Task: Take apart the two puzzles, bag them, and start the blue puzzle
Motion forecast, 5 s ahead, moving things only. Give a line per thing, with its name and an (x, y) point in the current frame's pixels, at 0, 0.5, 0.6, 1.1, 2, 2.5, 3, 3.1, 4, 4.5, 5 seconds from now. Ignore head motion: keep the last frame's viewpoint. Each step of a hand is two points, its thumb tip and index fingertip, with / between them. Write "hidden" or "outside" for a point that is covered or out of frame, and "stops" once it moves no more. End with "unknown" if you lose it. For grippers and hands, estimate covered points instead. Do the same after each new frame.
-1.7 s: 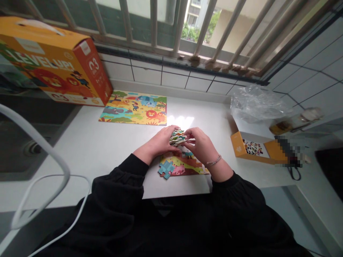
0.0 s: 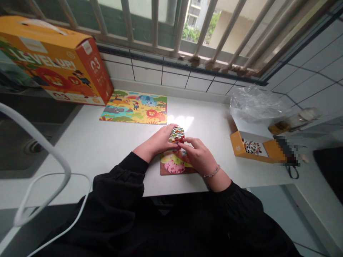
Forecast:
pink pig puzzle section: (174, 164) (173, 165) (173, 167) (180, 188) (202, 140) stops
yellow-green puzzle pieces: hidden hidden hidden hidden (220, 175) (218, 173) (222, 171) (218, 159) (216, 149) (216, 148) (217, 151)
right hand: (186, 150)/(179, 144) (175, 176)/(171, 152) (177, 177)/(171, 155) (189, 200)/(181, 187) (209, 148)/(206, 136) (214, 183)/(218, 163) (224, 179)/(220, 165) (216, 168)/(212, 156) (215, 154)/(219, 152) (217, 153)/(215, 148) (218, 156)/(218, 151)

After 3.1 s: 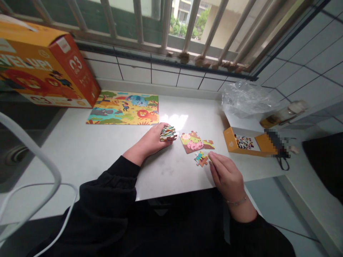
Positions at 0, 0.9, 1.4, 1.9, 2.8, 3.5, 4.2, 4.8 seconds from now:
yellow-green puzzle pieces: (211, 158) (209, 147) (209, 146) (210, 149) (209, 149) (207, 147) (210, 146) (210, 150)
right hand: (209, 167)/(204, 155) (209, 152)/(212, 150) (211, 151)/(208, 146) (212, 154)/(211, 148) (208, 152)/(212, 148) (206, 150)/(207, 143) (209, 148)/(213, 144) (213, 155)/(214, 151)

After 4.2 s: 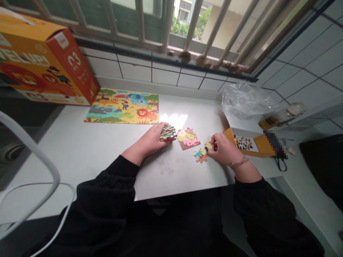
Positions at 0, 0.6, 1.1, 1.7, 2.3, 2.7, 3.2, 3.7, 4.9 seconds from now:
yellow-green puzzle pieces: (210, 146) (209, 150) (200, 153) (200, 147) (191, 139) (192, 141) (179, 140) hidden hidden
left hand: (171, 141)/(171, 129) (172, 141)/(171, 128) (171, 141)/(172, 128) (172, 141)/(171, 128) (171, 141)/(172, 129) (171, 143)/(171, 127) (167, 150)/(172, 125) (170, 142)/(171, 127) (172, 142)/(171, 127)
right hand: (209, 148)/(212, 145) (212, 155)/(214, 151) (202, 160)/(205, 157) (202, 155)/(205, 152) (186, 143)/(194, 139) (185, 145)/(195, 143) (176, 145)/(177, 141) (190, 141)/(191, 136) (183, 135)/(186, 135)

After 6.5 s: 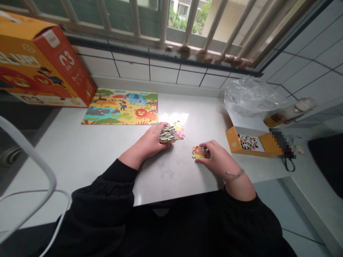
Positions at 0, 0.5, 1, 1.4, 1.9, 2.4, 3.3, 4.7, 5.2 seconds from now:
stack of puzzle pieces: (168, 133) (168, 134) (167, 134) (167, 135) (167, 134) (167, 134) (169, 133) (214, 151) (213, 149)
pink pig puzzle section: (179, 130) (179, 130) (185, 126) (190, 123) (192, 121) (178, 124) hidden hidden hidden
clear plastic bag: hidden hidden hidden hidden hidden hidden hidden (255, 94) (281, 102)
orange and yellow puzzle pieces: (199, 152) (194, 129) (197, 123) (200, 118) (199, 119) (180, 124) hidden hidden hidden
left hand: (170, 144)/(171, 127) (169, 145)/(171, 127) (170, 144)/(171, 127) (170, 144)/(171, 127) (170, 144)/(171, 127) (171, 145)/(171, 128) (171, 151)/(169, 124) (238, 119)/(237, 116) (242, 110)/(242, 113)
right hand: (196, 159)/(198, 147) (186, 135)/(188, 128) unknown

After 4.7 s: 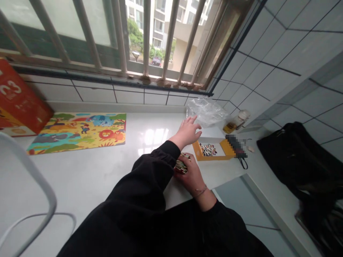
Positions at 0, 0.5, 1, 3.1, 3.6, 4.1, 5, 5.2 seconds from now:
stack of puzzle pieces: (182, 164) (182, 162) (179, 168) (133, 171) hidden hidden (148, 121) (148, 121)
clear plastic bag: (206, 112) (218, 119) (133, 163) (147, 172) hidden hidden (160, 125) (160, 125)
left hand: (199, 132)/(199, 130) (195, 126)/(197, 129) (117, 130)/(117, 136) (185, 203)/(193, 183) (151, 165)/(155, 157) (149, 156)/(150, 150) (56, 147)/(40, 148) (56, 146)/(45, 147)
right hand: (172, 171)/(174, 158) (171, 171)/(175, 157) (171, 171)/(177, 158) (149, 182)/(153, 159) unknown

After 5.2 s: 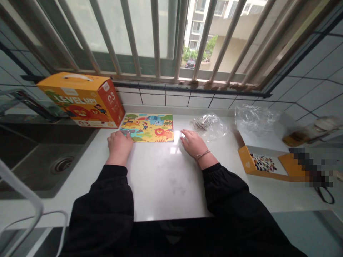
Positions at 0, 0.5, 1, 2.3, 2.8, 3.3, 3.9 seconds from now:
safari animal puzzle: (147, 128) (170, 141) (166, 144) (170, 145) stops
left hand: (127, 135)/(121, 135) (137, 135)/(134, 139) (139, 136)/(138, 140) (142, 138)/(142, 139) (147, 137)/(148, 136) (151, 138)/(158, 142) (147, 135)/(158, 138)
right hand: (182, 137)/(181, 131) (198, 133)/(198, 138) (196, 135)/(194, 137) (198, 137)/(198, 136) (194, 136)/(194, 137) (193, 137)/(191, 136) (195, 133)/(189, 133)

